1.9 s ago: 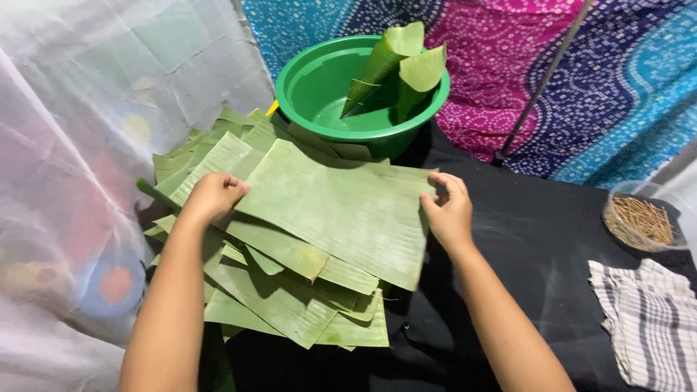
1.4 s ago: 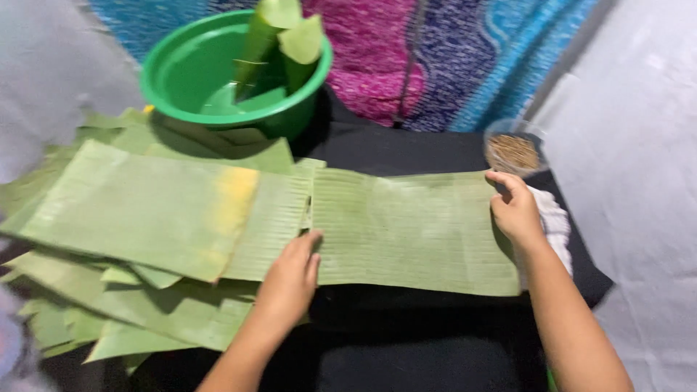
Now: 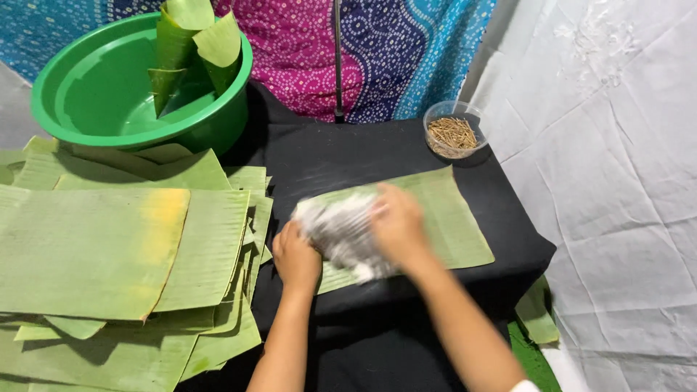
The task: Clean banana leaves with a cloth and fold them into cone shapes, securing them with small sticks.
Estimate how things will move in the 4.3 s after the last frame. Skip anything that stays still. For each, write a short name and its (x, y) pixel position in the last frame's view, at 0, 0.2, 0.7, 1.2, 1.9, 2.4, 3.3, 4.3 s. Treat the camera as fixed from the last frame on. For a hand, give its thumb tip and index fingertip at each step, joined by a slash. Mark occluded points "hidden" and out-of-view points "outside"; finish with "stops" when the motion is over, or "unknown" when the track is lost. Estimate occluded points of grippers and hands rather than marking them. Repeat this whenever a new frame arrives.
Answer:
white checkered cloth: (346, 234) (337, 244) (440, 212) (339, 234) (357, 240) (432, 231) (404, 206) (407, 221)
left hand: (303, 241)/(299, 227) (303, 247)/(300, 229) (296, 240)/(301, 226) (297, 239)/(297, 229) (290, 238)/(298, 220) (299, 230)/(294, 218) (288, 238)/(278, 218) (305, 235)/(287, 225)
right hand: (381, 208)/(377, 205) (317, 245)/(304, 224) (416, 203)/(421, 181) (308, 236)/(303, 209) (332, 234)/(332, 211) (403, 227)/(414, 198) (377, 202)/(380, 176) (384, 219)/(380, 193)

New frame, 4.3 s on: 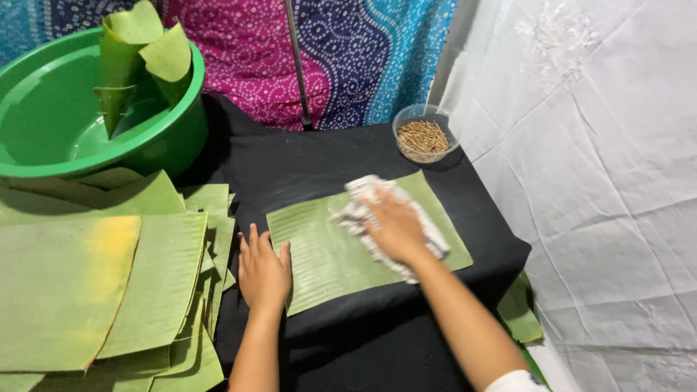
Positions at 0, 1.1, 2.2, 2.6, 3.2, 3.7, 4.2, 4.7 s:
green banana leaf: (359, 246) (360, 207) (356, 239) stops
white checkered cloth: (390, 226) (482, 232) (364, 230) (322, 243) (426, 213) (327, 227) (421, 208) (358, 239)
left hand: (286, 247)/(268, 237) (253, 227)/(256, 240) (299, 265)/(299, 248) (296, 266)/(288, 246) (292, 266)/(296, 249) (297, 262)/(297, 253) (294, 262)/(292, 236) (292, 263)/(288, 237)
right hand: (367, 226)/(362, 199) (475, 194)/(459, 168) (371, 201)/(373, 202) (299, 256)/(297, 229) (405, 210)/(408, 189) (303, 232)/(302, 206) (393, 203)/(410, 178) (324, 258)/(332, 220)

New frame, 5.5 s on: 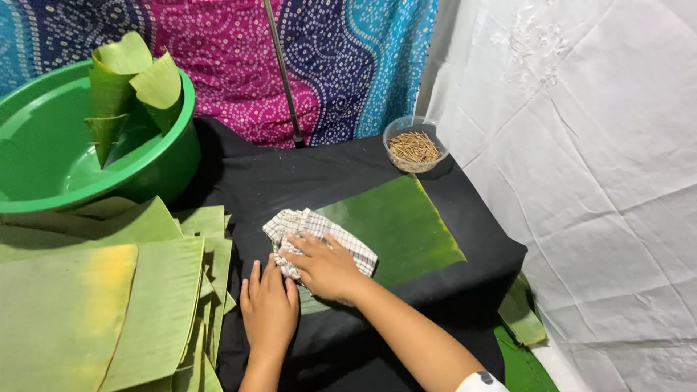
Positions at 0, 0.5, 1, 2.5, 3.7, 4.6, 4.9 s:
green banana leaf: (370, 234) (370, 234) (370, 234) (370, 234) (339, 276) (316, 273) (316, 273)
white checkered cloth: (319, 246) (418, 213) (327, 259) (455, 215) hidden (380, 216) (293, 277)
left hand: (290, 283)/(281, 268) (293, 278)/(283, 264) (283, 282)/(280, 269) (290, 285)/(282, 273) (245, 276)/(255, 259) (269, 306)/(265, 268) (264, 319)/(250, 275)
right hand: (297, 270)/(281, 251) (392, 212)/(389, 194) (301, 278)/(292, 253) (440, 208)/(437, 192) (402, 198)/(392, 181) (391, 209)/(387, 199) (282, 281)/(272, 260)

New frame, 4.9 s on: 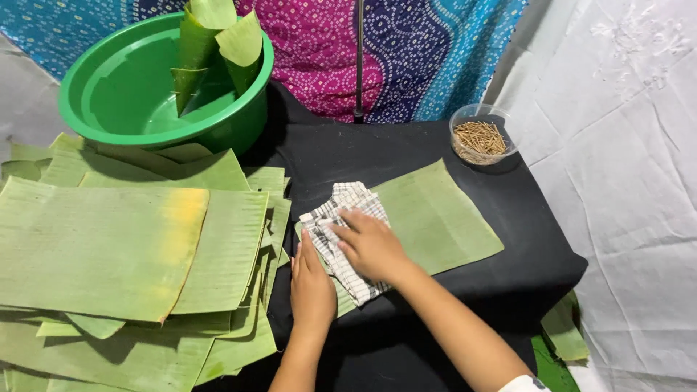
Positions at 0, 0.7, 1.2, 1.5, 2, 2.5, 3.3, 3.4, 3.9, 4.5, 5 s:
green banana leaf: (405, 231) (405, 231) (405, 231) (405, 231) (405, 231) (405, 231) (405, 231) (405, 231) (405, 231) (405, 231) (410, 246)
white checkered cloth: (346, 242) (407, 197) (363, 247) (434, 208) (343, 233) (413, 189) (444, 189) (441, 194) (380, 260) (522, 218) (535, 232)
left hand: (312, 277)/(305, 234) (324, 264)/(306, 234) (321, 262)/(314, 236) (319, 262)/(312, 237) (320, 260)/(308, 237) (319, 262)/(307, 237) (319, 261)/(300, 233) (319, 260)/(301, 232) (316, 264)/(303, 235) (318, 259)/(306, 231) (333, 246)/(314, 208)
right hand: (336, 243)/(328, 223) (387, 206)/(387, 179) (337, 262)/(330, 233) (408, 217)/(409, 187) (327, 243)/(317, 221) (393, 193)/(394, 170) (416, 195)/(419, 170) (412, 195)/(421, 171) (353, 275)/(345, 241) (519, 216)/(503, 205) (448, 234)/(445, 212)

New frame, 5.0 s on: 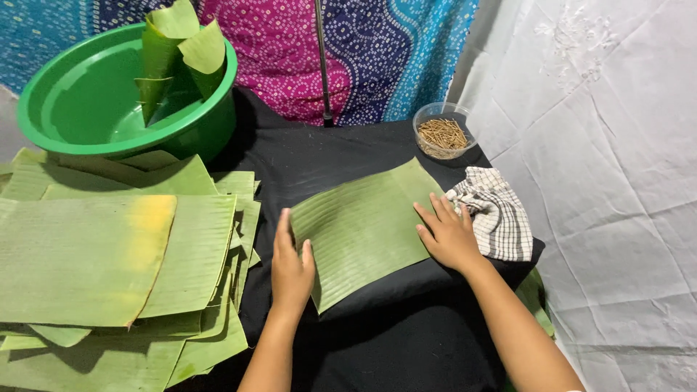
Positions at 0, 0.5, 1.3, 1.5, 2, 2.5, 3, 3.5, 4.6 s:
green banana leaf: (365, 232) (357, 253) (351, 260) (355, 263) (344, 266) (382, 286) (378, 303) (371, 304) (375, 280)
left hand: (306, 245)/(285, 208) (272, 259)/(279, 254) (310, 269)/(274, 263) (311, 271)/(281, 254) (297, 251)/(264, 231) (348, 307)/(363, 239) (373, 339)/(378, 282) (340, 290)/(397, 310) (364, 299)/(385, 307)
right hand: (419, 227)/(415, 206) (450, 172)/(424, 175) (386, 257)/(405, 275) (390, 264)/(418, 290) (385, 279)/(383, 272) (393, 295)/(372, 275) (407, 290)/(371, 261) (393, 301)/(365, 260) (391, 297)/(364, 238)

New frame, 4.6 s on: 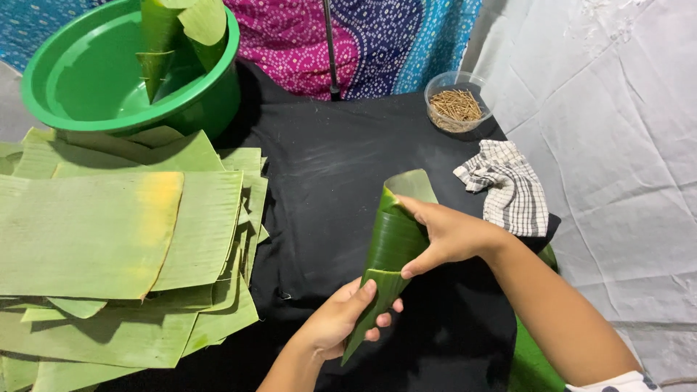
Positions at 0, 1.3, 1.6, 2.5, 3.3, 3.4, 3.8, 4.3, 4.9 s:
green banana leaf: (390, 256) (396, 127) (401, 128) (396, 127) (401, 118) (401, 118) (398, 116) (400, 110) (402, 111)
left hand: (375, 278)/(396, 286) (412, 149)/(410, 143) (415, 148)/(413, 143) (406, 144)/(411, 143) (392, 147)/(419, 145) (393, 146)/(421, 147) (392, 142)/(418, 146) (396, 142)/(414, 140) (398, 141)/(418, 141)
right hand: (403, 275)/(375, 216) (488, 134)/(483, 135) (475, 144)/(472, 146) (473, 139)/(474, 139) (465, 131)/(463, 129) (466, 133)/(464, 131) (459, 139)/(457, 139) (449, 137)/(442, 139) (445, 138)/(440, 142)

